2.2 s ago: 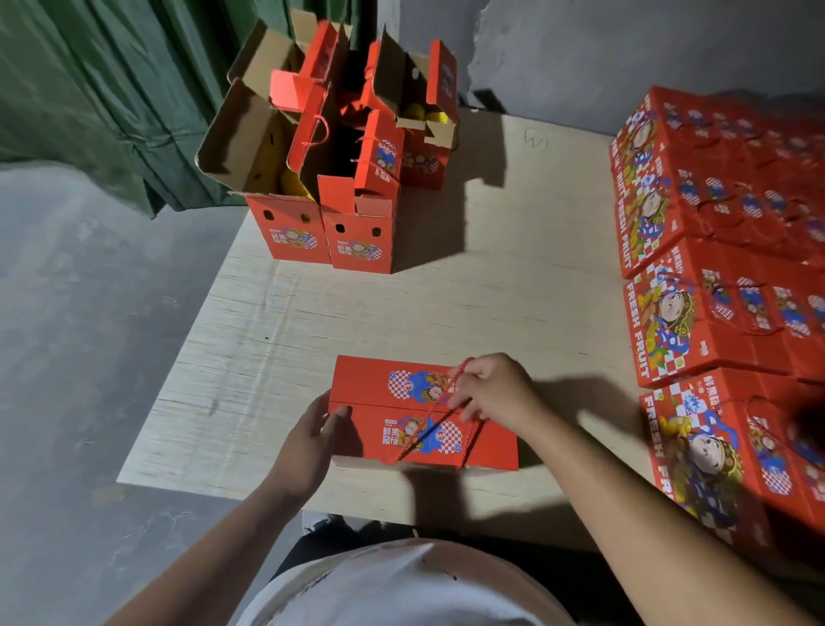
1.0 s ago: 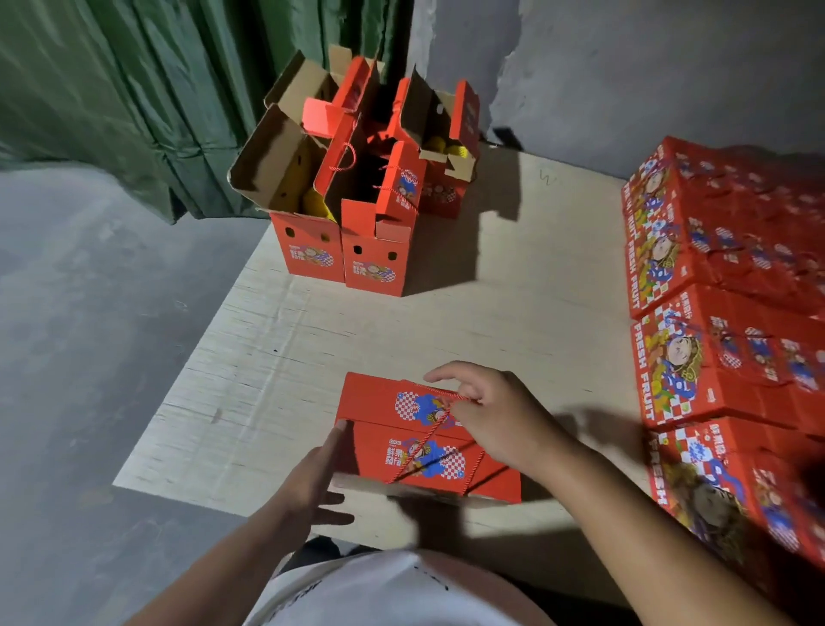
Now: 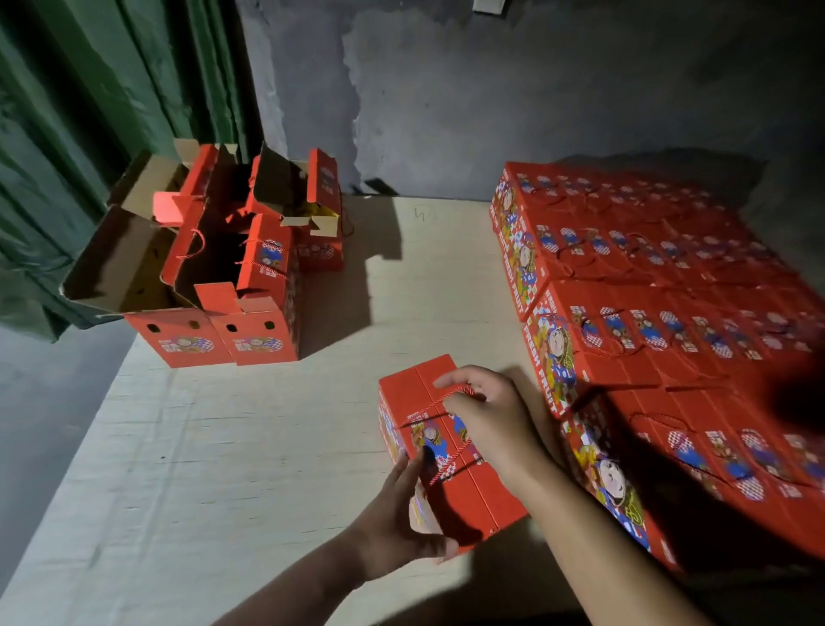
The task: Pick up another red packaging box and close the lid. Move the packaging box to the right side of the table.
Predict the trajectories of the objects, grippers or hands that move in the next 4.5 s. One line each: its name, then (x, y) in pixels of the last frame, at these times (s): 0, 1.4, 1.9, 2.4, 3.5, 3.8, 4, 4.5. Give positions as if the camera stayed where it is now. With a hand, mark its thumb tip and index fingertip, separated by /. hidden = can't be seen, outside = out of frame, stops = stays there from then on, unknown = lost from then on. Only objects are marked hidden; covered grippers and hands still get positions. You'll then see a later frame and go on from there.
red fruit gift box with rope handles: (445, 452) hidden hidden hidden hidden hidden hidden (484, 209)

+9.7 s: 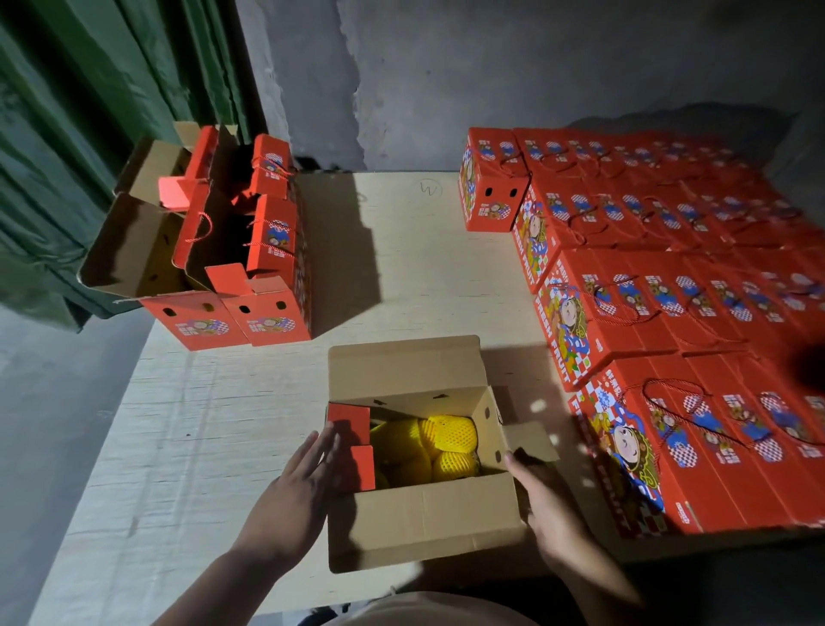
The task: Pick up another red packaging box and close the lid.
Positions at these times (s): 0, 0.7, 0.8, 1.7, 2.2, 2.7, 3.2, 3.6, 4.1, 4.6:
left hand: (332, 480)/(337, 429) (329, 483)/(334, 433) (330, 480)/(334, 432) (332, 478)/(336, 434) (328, 478)/(335, 433) (311, 506)/(341, 450) (337, 526)/(339, 450) (345, 495)/(344, 444) (336, 479)/(340, 427) (358, 501)/(358, 426)
right hand: (502, 457)/(506, 462) (491, 454)/(483, 444) (492, 454)/(492, 450) (498, 427)/(516, 410) (486, 448)/(481, 414) (506, 463)/(481, 424) (519, 490)/(486, 434) (498, 475)/(489, 433) (491, 450)/(488, 416) (473, 488)/(486, 416)

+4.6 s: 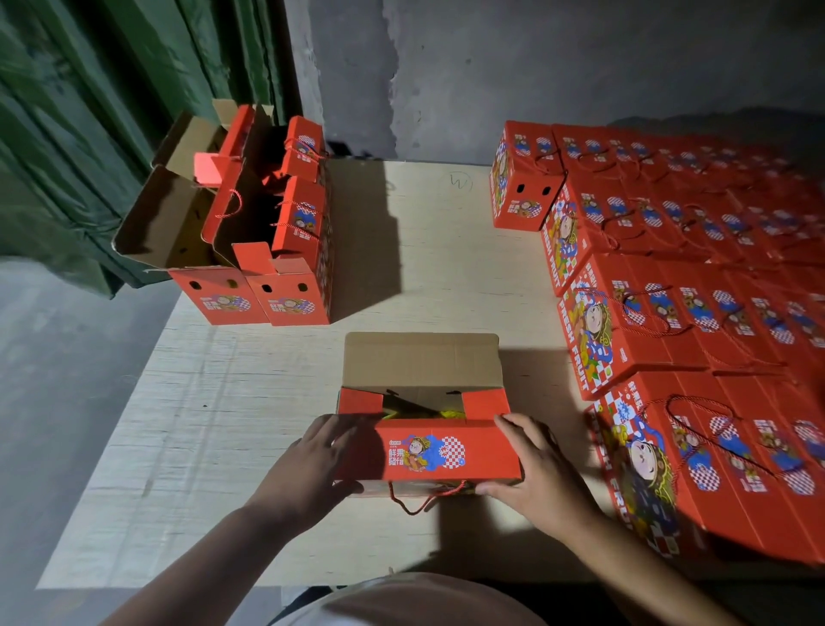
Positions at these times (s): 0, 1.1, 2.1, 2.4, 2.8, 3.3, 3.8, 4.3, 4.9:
left hand: (363, 488)/(369, 414) (369, 471)/(364, 418) (346, 430)/(345, 419) (347, 430)/(344, 422) (343, 432)/(339, 387) (342, 429)/(350, 384) (348, 447)/(345, 390) (379, 429)/(359, 377) (391, 418)/(389, 373)
right hand: (479, 487)/(499, 417) (483, 480)/(491, 422) (495, 439)/(490, 427) (493, 436)/(491, 420) (487, 439)/(494, 383) (489, 438)/(492, 390) (488, 445)/(500, 388) (465, 431)/(477, 388) (460, 417)/(462, 375)

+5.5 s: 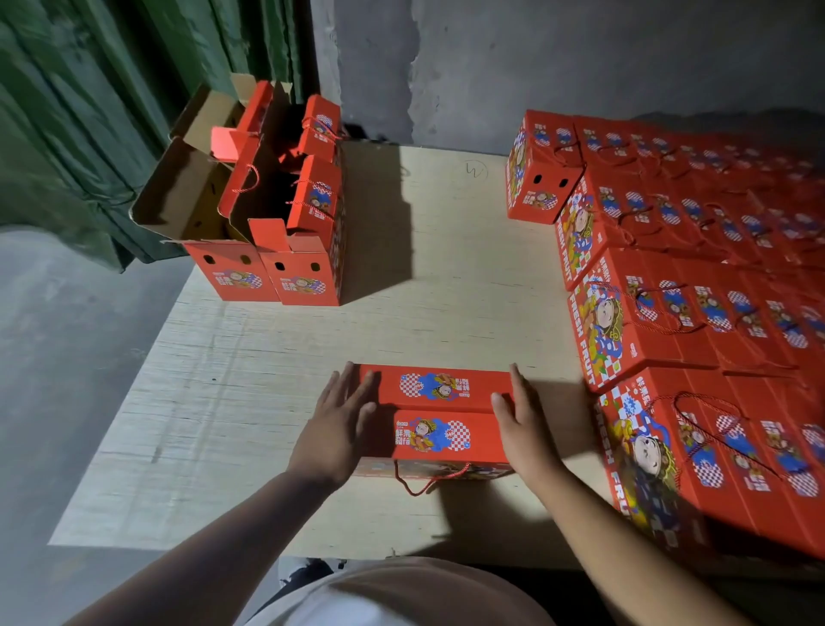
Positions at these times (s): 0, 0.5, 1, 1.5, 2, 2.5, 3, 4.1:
left hand: (375, 404)/(372, 367) (362, 390)/(365, 387) (358, 391)/(367, 385) (359, 388)/(367, 375) (365, 390)/(361, 363) (328, 398)/(326, 390) (337, 472)/(351, 459) (351, 463)/(349, 459)
right hand: (496, 392)/(511, 365) (511, 394)/(495, 396) (508, 398)/(494, 398) (504, 399)/(495, 394) (505, 399)/(508, 378) (543, 436)/(529, 437) (449, 505)/(437, 480) (467, 363)/(475, 356)

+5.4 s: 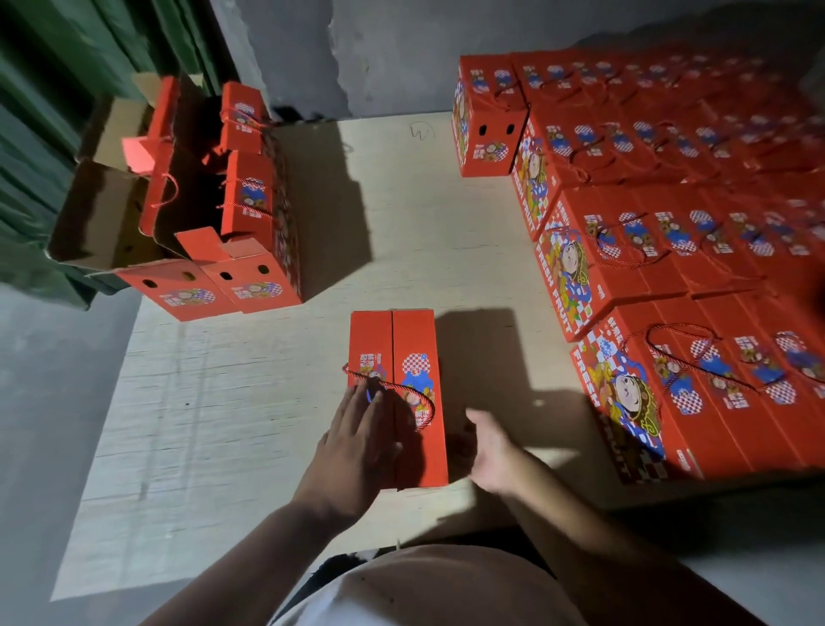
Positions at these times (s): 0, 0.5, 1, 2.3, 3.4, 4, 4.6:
left hand: (394, 440)/(379, 388) (395, 447)/(375, 394) (394, 458)/(383, 401) (322, 460)/(337, 415) (367, 320)/(394, 332) (372, 342)/(394, 345) (360, 399)/(360, 386)
right hand: (460, 410)/(445, 429) (504, 322)/(488, 322) (342, 402)/(340, 365) (368, 416)/(385, 432) (385, 331)/(368, 313) (389, 350)/(372, 334) (384, 414)/(389, 381)

